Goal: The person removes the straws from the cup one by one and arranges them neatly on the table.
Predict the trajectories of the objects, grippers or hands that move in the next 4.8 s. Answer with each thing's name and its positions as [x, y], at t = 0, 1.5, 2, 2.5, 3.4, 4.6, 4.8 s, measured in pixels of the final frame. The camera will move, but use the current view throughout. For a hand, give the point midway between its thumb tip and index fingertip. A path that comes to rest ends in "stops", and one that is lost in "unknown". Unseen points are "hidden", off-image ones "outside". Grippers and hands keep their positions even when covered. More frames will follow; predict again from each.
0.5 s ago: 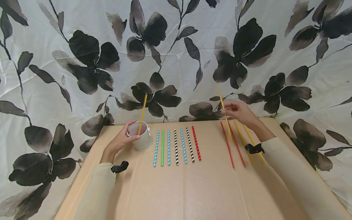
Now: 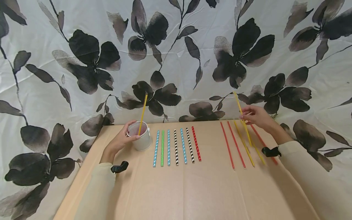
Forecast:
yellow straw: [243, 120] hidden hidden [271, 140] hidden [273, 145] [273, 145]

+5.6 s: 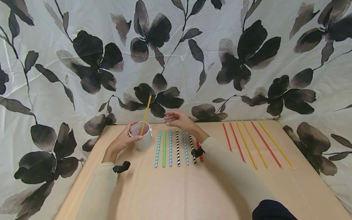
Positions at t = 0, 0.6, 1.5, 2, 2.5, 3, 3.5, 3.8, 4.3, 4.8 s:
yellow straw: [145, 119] [145, 119] [147, 116] [154, 109] [170, 103] [187, 102] [203, 103] [212, 106] [230, 109] [248, 113]
right hand: [165, 119] [149, 120] [147, 120] [155, 112] [170, 101] [186, 102] [202, 102] [211, 103] [229, 107] [247, 110]

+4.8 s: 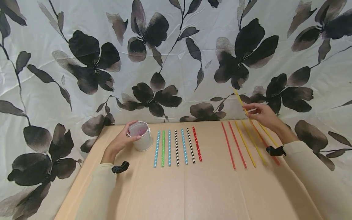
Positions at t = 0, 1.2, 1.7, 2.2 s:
yellow straw: [247, 114] [280, 137] [282, 140] hidden
right hand: [246, 111] [278, 132] [281, 138] unknown

